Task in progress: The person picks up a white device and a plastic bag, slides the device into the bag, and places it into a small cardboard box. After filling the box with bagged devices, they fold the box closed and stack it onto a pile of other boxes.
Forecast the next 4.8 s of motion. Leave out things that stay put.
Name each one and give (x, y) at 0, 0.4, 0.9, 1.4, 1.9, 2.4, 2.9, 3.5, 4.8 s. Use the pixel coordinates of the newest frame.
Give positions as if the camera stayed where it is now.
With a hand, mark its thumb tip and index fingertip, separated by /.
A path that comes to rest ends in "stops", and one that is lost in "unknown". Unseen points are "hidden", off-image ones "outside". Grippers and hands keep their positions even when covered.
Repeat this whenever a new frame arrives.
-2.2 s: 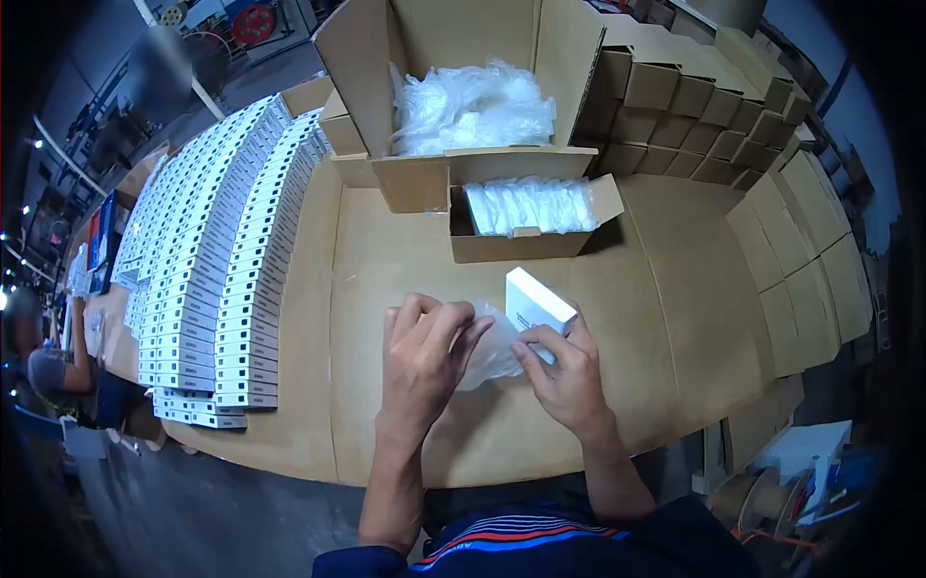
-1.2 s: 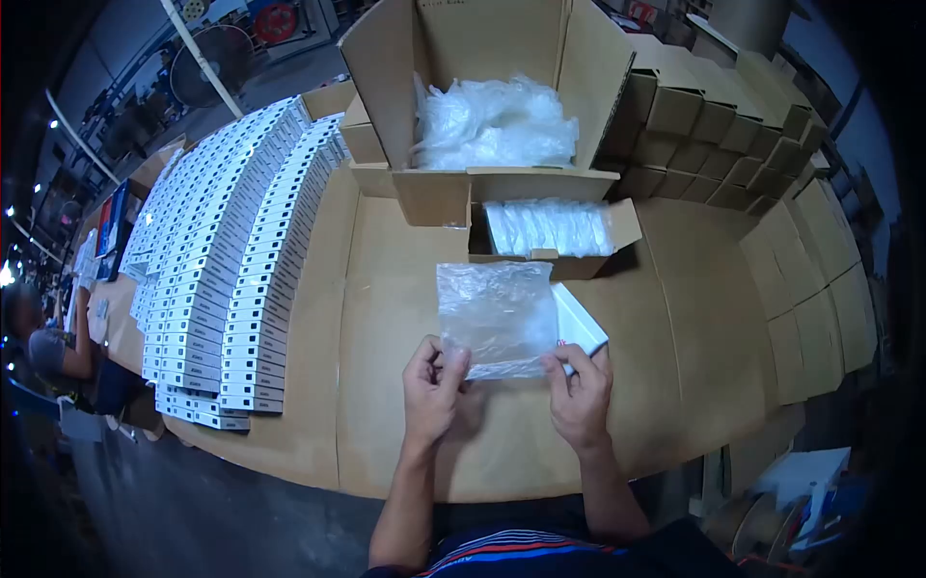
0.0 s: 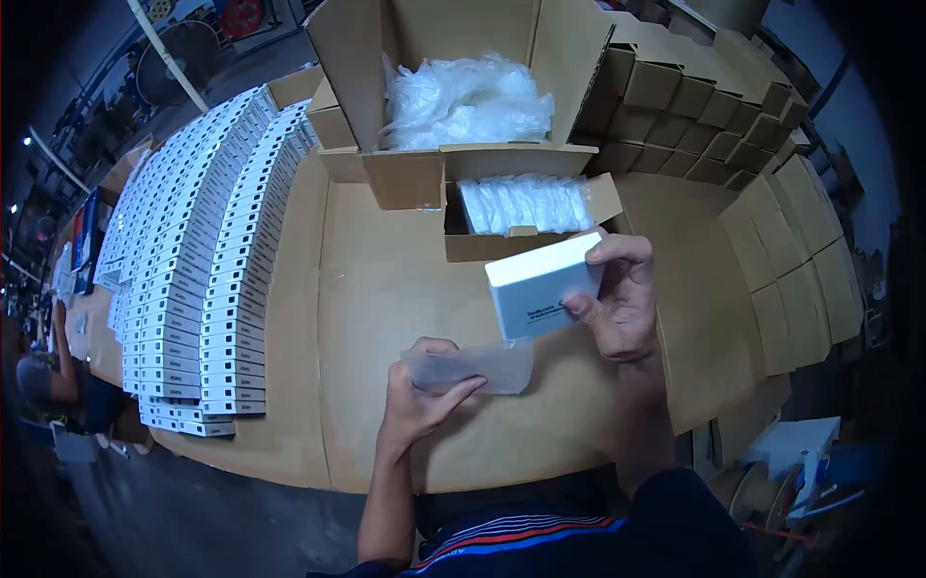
white square device: (546, 286) (527, 304) (464, 308) (464, 323) (481, 345) (481, 337) (483, 344) (483, 349) (446, 200)
clear plastic bag: (470, 367) (472, 359) (477, 355) (473, 358) (481, 339) (478, 330) (482, 339) (482, 349) (447, 197)
left hand: (481, 381)/(457, 354) (485, 370)/(461, 343) (485, 366)/(459, 325) (426, 341)/(444, 322) (444, 343)/(439, 305) (443, 327)/(455, 323) (445, 324)/(451, 346) (479, 355)/(466, 317) (427, 277)/(429, 225)
right hand: (560, 305)/(590, 258) (552, 325)/(548, 323) (512, 294)/(468, 297) (510, 333)/(506, 324) (529, 319)/(525, 310) (508, 330)/(513, 300) (505, 323)/(496, 308) (503, 357)/(497, 334) (441, 223)/(446, 214)

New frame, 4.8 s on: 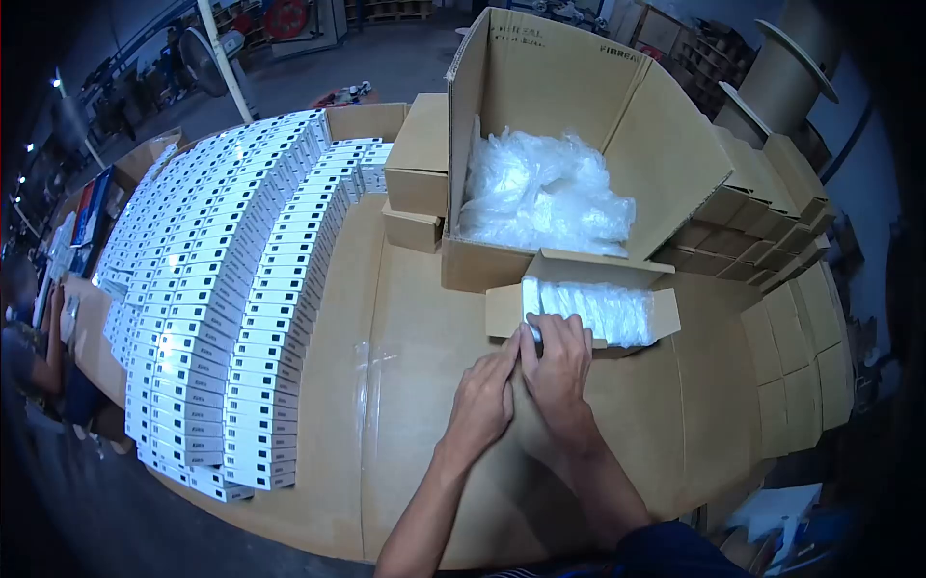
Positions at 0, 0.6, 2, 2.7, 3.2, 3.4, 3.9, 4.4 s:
white square device: hidden hidden (344, 235) (661, 108) (669, 118) (652, 149) (633, 385) (589, 427)
clear plastic bag: hidden hidden hidden hidden (583, 126) (603, 168) (584, 434) (566, 484)
left hand: (502, 380)/(516, 332) (358, 224)/(361, 202) (358, 285)/(337, 270) (594, 231)/(601, 210) (561, 105)/(562, 109) (570, 122)/(574, 125) (563, 389)/(557, 372) (547, 480)/(554, 464)
right hand: (526, 330)/(533, 322) (515, 377)/(534, 320) (352, 241)/(344, 197) (645, 121)/(638, 101) (642, 124)/(652, 99) (631, 163)/(618, 161) (618, 413)/(599, 408) (601, 428)/(589, 440)

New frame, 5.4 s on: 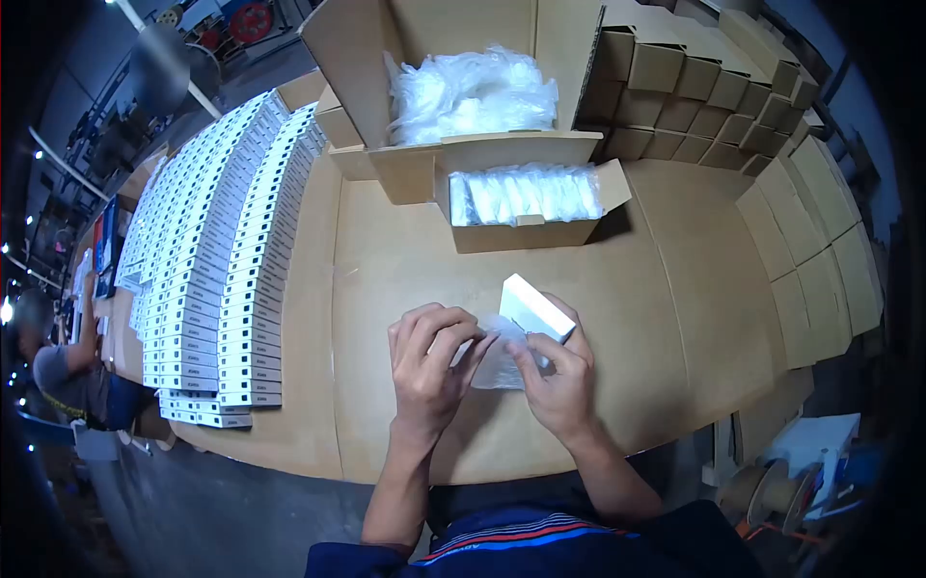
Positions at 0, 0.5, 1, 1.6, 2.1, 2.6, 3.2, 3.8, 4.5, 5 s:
white square device: (535, 312) (526, 340) (538, 325) (489, 299) (469, 308) (474, 316) (497, 337) (486, 332) (493, 347) (512, 223)
clear plastic bag: (496, 355) (477, 376) (475, 338) (486, 358) (483, 347) (482, 347) (494, 331) (482, 325) (492, 348) (510, 217)
left hand: (486, 338)/(476, 326) (457, 318)/(446, 315) (497, 372)/(469, 329) (497, 372)/(473, 334) (494, 362)/(466, 320) (432, 335)/(457, 317) (472, 331)/(481, 314) (445, 317)/(470, 321) (488, 358)/(482, 329) (466, 297)/(422, 227)
right hand: (511, 348)/(521, 343) (517, 377)/(521, 370) (517, 362)/(522, 354) (528, 311)/(505, 308) (514, 302)/(474, 293) (517, 321)/(515, 312) (529, 310)/(530, 298) (523, 315)/(508, 297) (508, 355)/(501, 328) (529, 241)/(543, 221)

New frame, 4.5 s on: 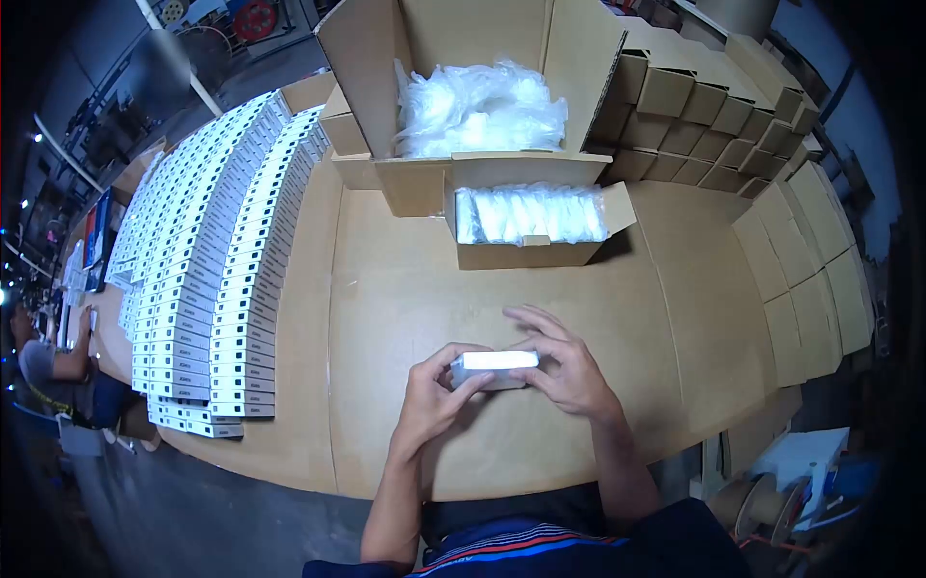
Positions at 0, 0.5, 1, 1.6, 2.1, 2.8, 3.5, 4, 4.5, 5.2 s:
white square device: (498, 367) (524, 245) (481, 207) (479, 201) (483, 219) (495, 285) hidden hidden hidden hidden
clear plastic bag: (496, 368) (523, 239) (477, 197) (480, 197) (484, 217) (497, 282) hidden hidden hidden hidden
small cardboard box: (530, 227) (530, 227) (530, 227) (530, 227) (534, 219) (531, 286) (538, 295) stops
left hand: (492, 378)/(486, 349) (470, 316)/(427, 242) (495, 258)/(452, 195) (491, 254)/(453, 196) (519, 258)/(457, 184) (521, 315)/(450, 248) (520, 328)/(468, 290) (493, 333)/(498, 312) (497, 345)/(525, 315) (519, 345)/(517, 336)
right hand: (512, 376)/(506, 349) (541, 264)/(556, 245) (481, 234)/(482, 198) (445, 264)/(472, 210) (576, 256)/(598, 205) (555, 308)/(595, 272) (556, 326)/(564, 319) (552, 345)/(560, 337) (610, 328)/(614, 317) (550, 339)/(554, 334)

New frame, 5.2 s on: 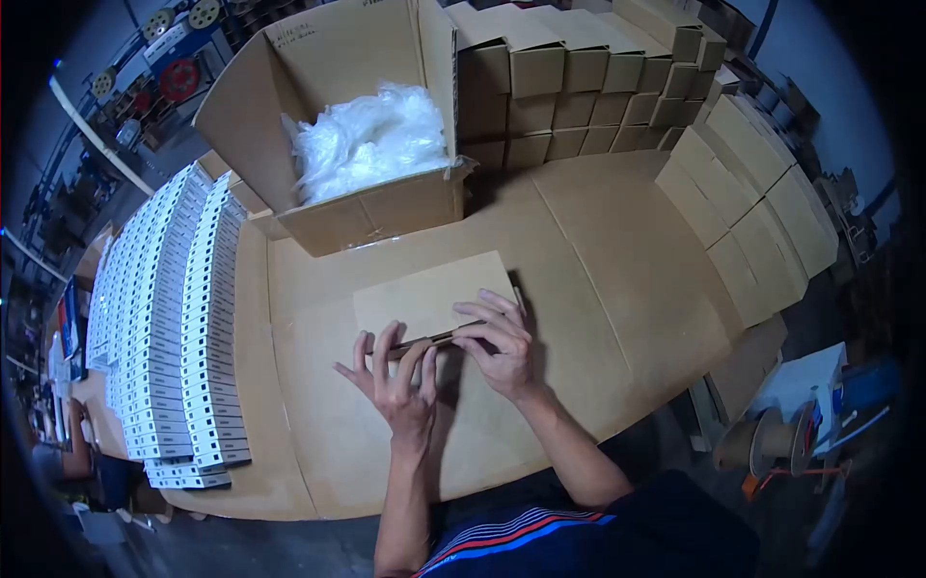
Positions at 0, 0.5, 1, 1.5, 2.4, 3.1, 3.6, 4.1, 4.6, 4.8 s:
small cardboard box: (435, 303) (433, 309) (431, 305) (444, 305) (726, 146) (736, 151) stops
small cardboard box: hidden hidden hidden (659, 24) (659, 24) (659, 24) (652, 16) outside (558, 268) (488, 321)
left hand: (428, 353)/(423, 345) (431, 352)/(427, 355) (434, 343)/(411, 332) (411, 353)/(374, 320) (704, 136)/(697, 103) (710, 91)/(712, 61) (665, 28)/(661, 26) outside (564, 246)/(570, 225) (426, 317)/(422, 250)
right hand: (458, 342)/(460, 337) (463, 340)/(470, 346) (463, 336)/(488, 307) (491, 338)/(519, 260) (756, 193)/(775, 191) (751, 150)/(758, 143) (666, 36)/(692, 19) (686, 16)/(728, 4) (614, 304)/(630, 209) (539, 358)/(553, 273)

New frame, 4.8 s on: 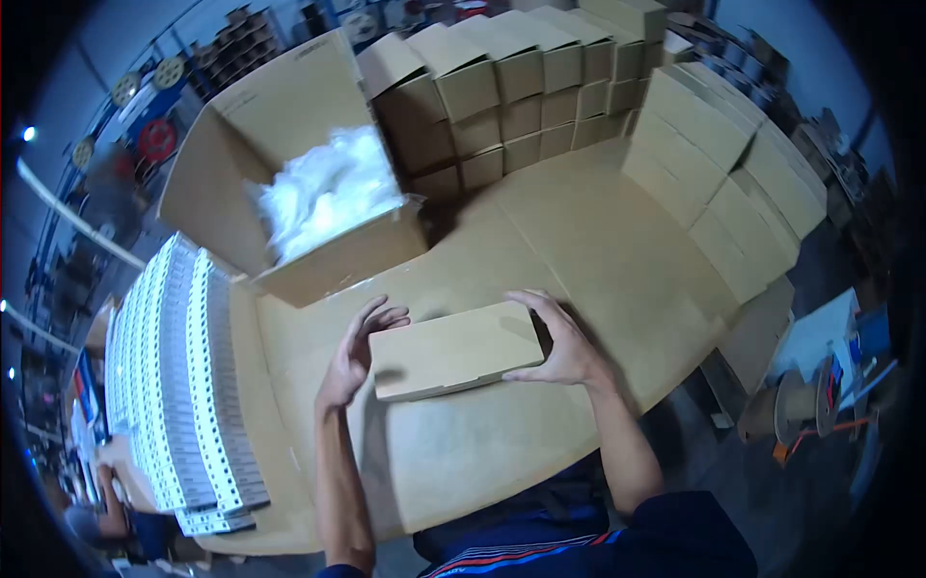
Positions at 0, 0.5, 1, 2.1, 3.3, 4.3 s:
small cardboard box: (456, 351) (436, 396) (432, 399) (381, 278) (387, 270) (374, 272)
left hand: (386, 360)/(383, 293) (416, 455)/(335, 383) (416, 447)/(332, 393) (287, 308)/(297, 300) (327, 304)/(316, 306) (317, 391)/(298, 376)
right hand: (509, 380)/(507, 297) (483, 348)/(480, 331) (468, 387)/(477, 340) (440, 229)/(438, 202) (422, 225)/(422, 210) (380, 247)/(373, 214)

